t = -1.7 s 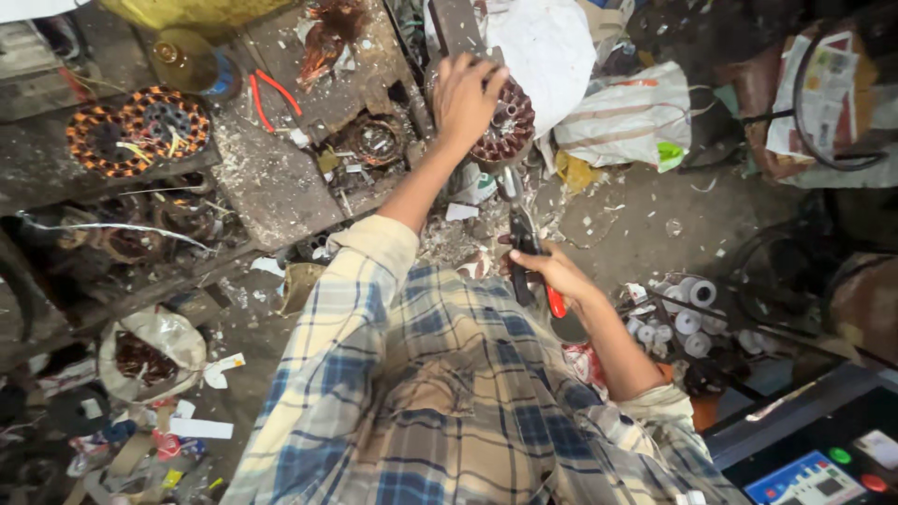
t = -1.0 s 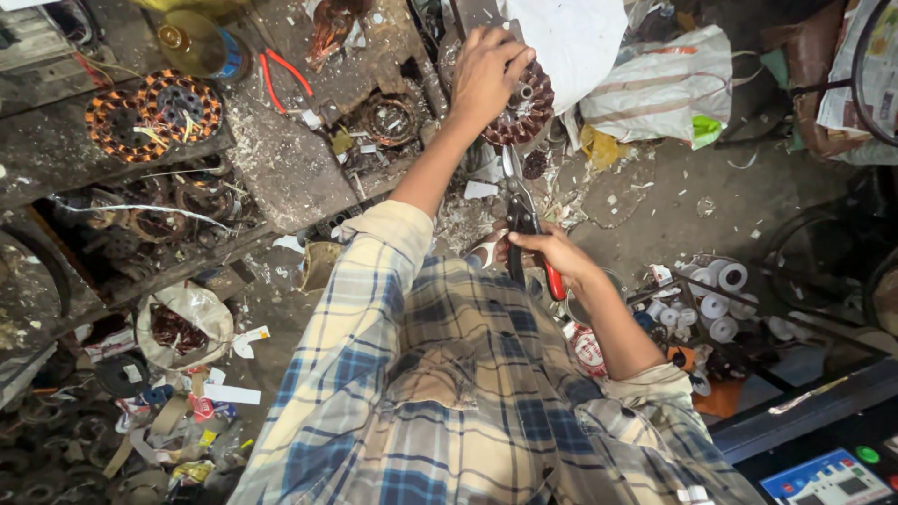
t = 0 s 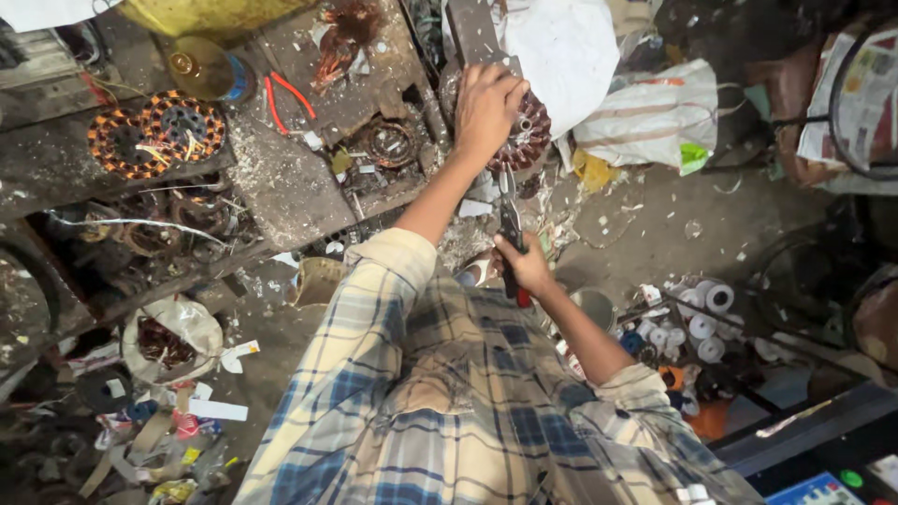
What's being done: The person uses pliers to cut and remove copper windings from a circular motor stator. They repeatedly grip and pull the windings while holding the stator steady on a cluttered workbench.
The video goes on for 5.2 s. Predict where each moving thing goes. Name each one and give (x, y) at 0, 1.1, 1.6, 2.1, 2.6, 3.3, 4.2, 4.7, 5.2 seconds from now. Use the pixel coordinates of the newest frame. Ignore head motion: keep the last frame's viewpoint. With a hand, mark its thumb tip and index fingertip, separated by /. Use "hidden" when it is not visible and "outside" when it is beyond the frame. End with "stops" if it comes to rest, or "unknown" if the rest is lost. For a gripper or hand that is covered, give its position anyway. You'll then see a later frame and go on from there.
red and black handled cutting pliers: (511, 229) (541, 214) (534, 225) (536, 214) (519, 240) (515, 235) (522, 223) stops
right hand: (497, 236)/(500, 246) (532, 231)/(530, 238) (521, 233)/(529, 243) (521, 233)/(533, 230) (510, 259)/(510, 258) (506, 249)/(501, 244) (506, 234)/(513, 242) (512, 234)/(514, 241) (510, 243)/(520, 246)

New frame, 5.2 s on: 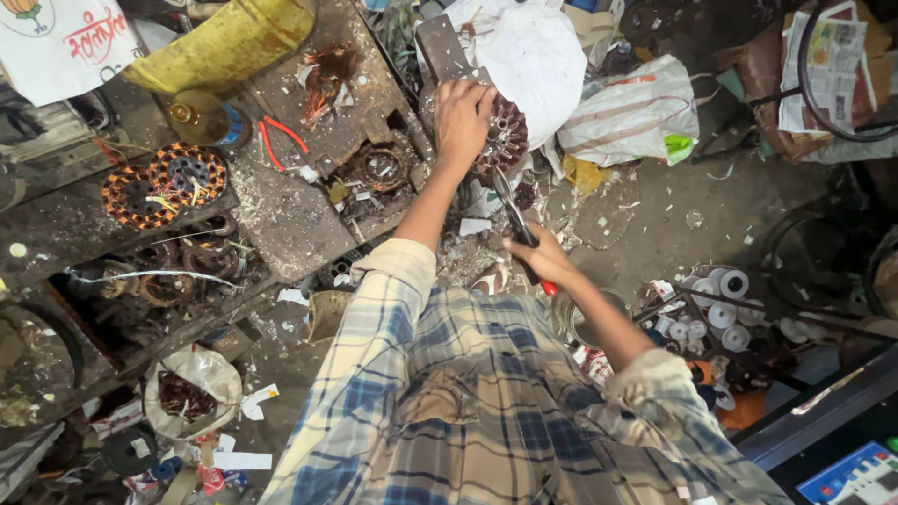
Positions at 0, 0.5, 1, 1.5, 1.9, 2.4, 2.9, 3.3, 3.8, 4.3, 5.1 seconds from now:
red and black handled cutting pliers: (518, 224) (534, 227) (544, 214) (535, 228) (531, 222) (527, 239) (519, 245) (507, 250) (483, 236) (484, 233) (515, 252)
round stator with dark copper windings: (490, 133) (492, 135) (496, 138) (496, 142) (498, 140) (493, 141) (493, 146) (486, 145) (470, 147) (470, 143) (488, 147)
left hand: (494, 90)/(488, 87) (494, 93)/(489, 91) (498, 96)/(493, 97) (499, 96)/(495, 97) (498, 96)/(494, 97) (491, 99)/(486, 94) (498, 101)/(492, 98) (483, 112)/(486, 110) (473, 102)/(468, 103) (473, 103)/(469, 99) (489, 104)/(484, 102)
right hand: (508, 247)/(519, 249) (526, 233)/(527, 240) (535, 230)/(540, 241) (523, 238)/(532, 250) (521, 232)/(535, 235) (523, 261)/(518, 262) (514, 261)/(500, 262) (503, 250)/(493, 260) (470, 247)/(476, 258) (471, 247)/(477, 250) (501, 269)/(510, 271)

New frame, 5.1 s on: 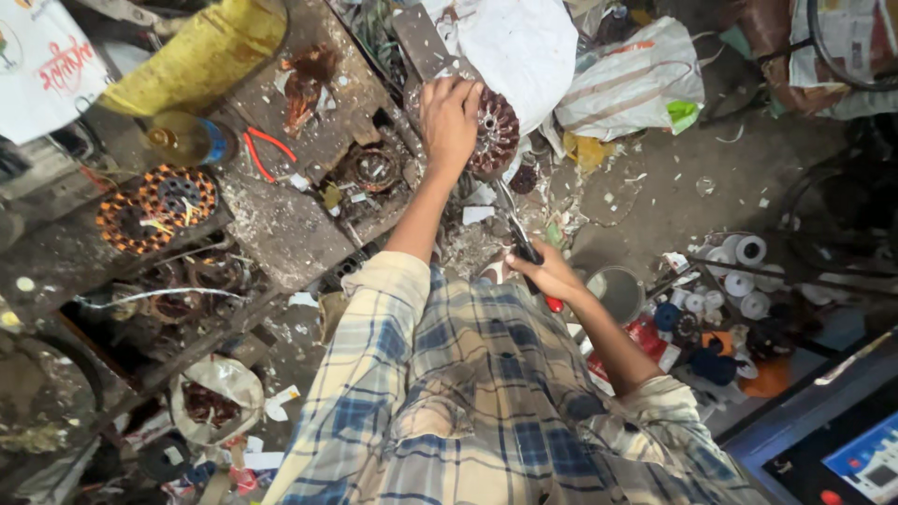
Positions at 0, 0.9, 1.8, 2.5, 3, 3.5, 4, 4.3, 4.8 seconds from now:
red and black handled cutting pliers: (519, 237) (534, 212) (535, 206) (543, 235) (516, 228) (513, 228) (512, 227) (507, 230) (518, 232)
right hand: (506, 256)/(516, 257) (529, 226)/(529, 239) (526, 220)/(542, 228) (535, 256)/(527, 250) (511, 253)/(501, 248) (499, 245)/(506, 250) (508, 246)/(503, 247) (500, 246)/(502, 252) (506, 252)/(515, 244)

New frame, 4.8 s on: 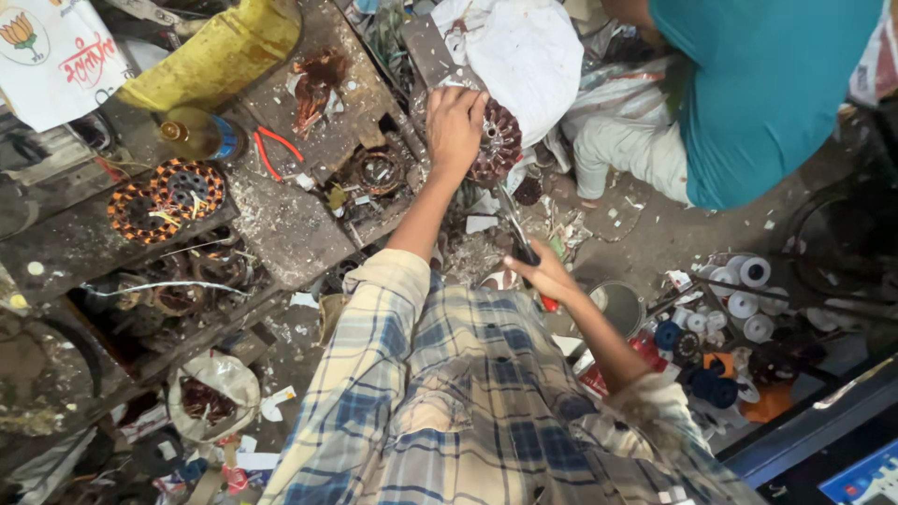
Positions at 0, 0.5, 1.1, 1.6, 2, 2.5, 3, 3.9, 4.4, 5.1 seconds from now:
red and black handled cutting pliers: (518, 238) (538, 227) (535, 223) (536, 220) (549, 224) (519, 243) (514, 229) (507, 228) (505, 229) (521, 236)
right hand: (505, 257)/(514, 250) (527, 240)/(523, 250) (523, 240)/(533, 250) (523, 238)/(537, 248) (533, 242)/(536, 235) (512, 267)/(509, 266) (507, 247)/(505, 245) (498, 244)/(505, 251) (492, 243)/(500, 243) (506, 259)/(515, 254)

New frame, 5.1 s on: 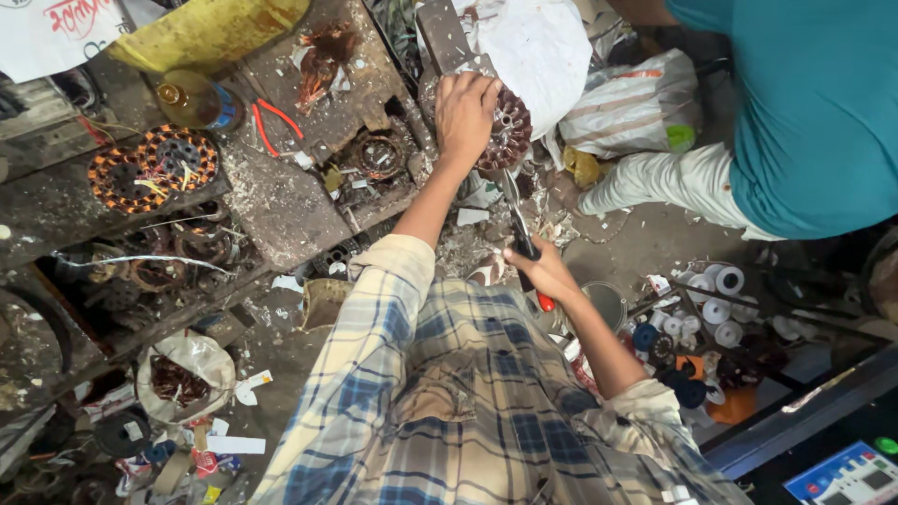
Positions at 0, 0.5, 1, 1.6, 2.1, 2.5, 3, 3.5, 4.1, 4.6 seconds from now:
red and black handled cutting pliers: (521, 231) (527, 216) (526, 221) (526, 212) (518, 233) (513, 233) (516, 226) (504, 231) (529, 223) (531, 218)
right hand: (505, 254)/(513, 249) (517, 234)/(517, 239) (516, 238)/(526, 247) (515, 233)/(527, 234) (513, 257)/(510, 254) (510, 253)/(495, 247) (510, 244)/(504, 242) (491, 248)/(497, 246) (519, 242)/(516, 253) (525, 238)/(529, 241)

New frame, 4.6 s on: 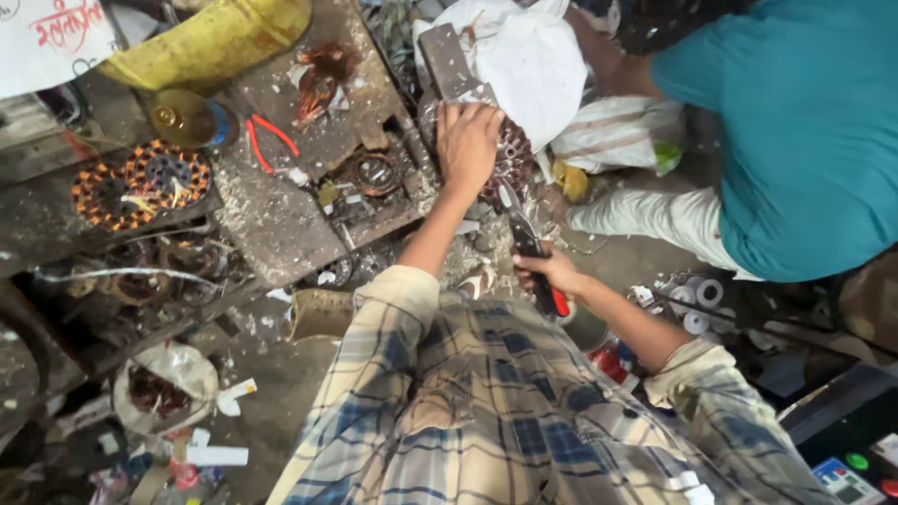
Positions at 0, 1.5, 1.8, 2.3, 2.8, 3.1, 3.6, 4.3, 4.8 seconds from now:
red and black handled cutting pliers: (523, 238) (516, 255) (518, 258) (510, 250) (508, 245) (520, 252) (533, 248) (537, 239) (536, 237)
right hand: (517, 258)/(521, 261) (512, 278)/(497, 272) (514, 282)/(499, 275) (508, 272)/(496, 265) (496, 259)/(504, 262) (507, 272)/(512, 266) (528, 263)/(524, 271) (530, 258)/(540, 268) (530, 253)/(538, 255)

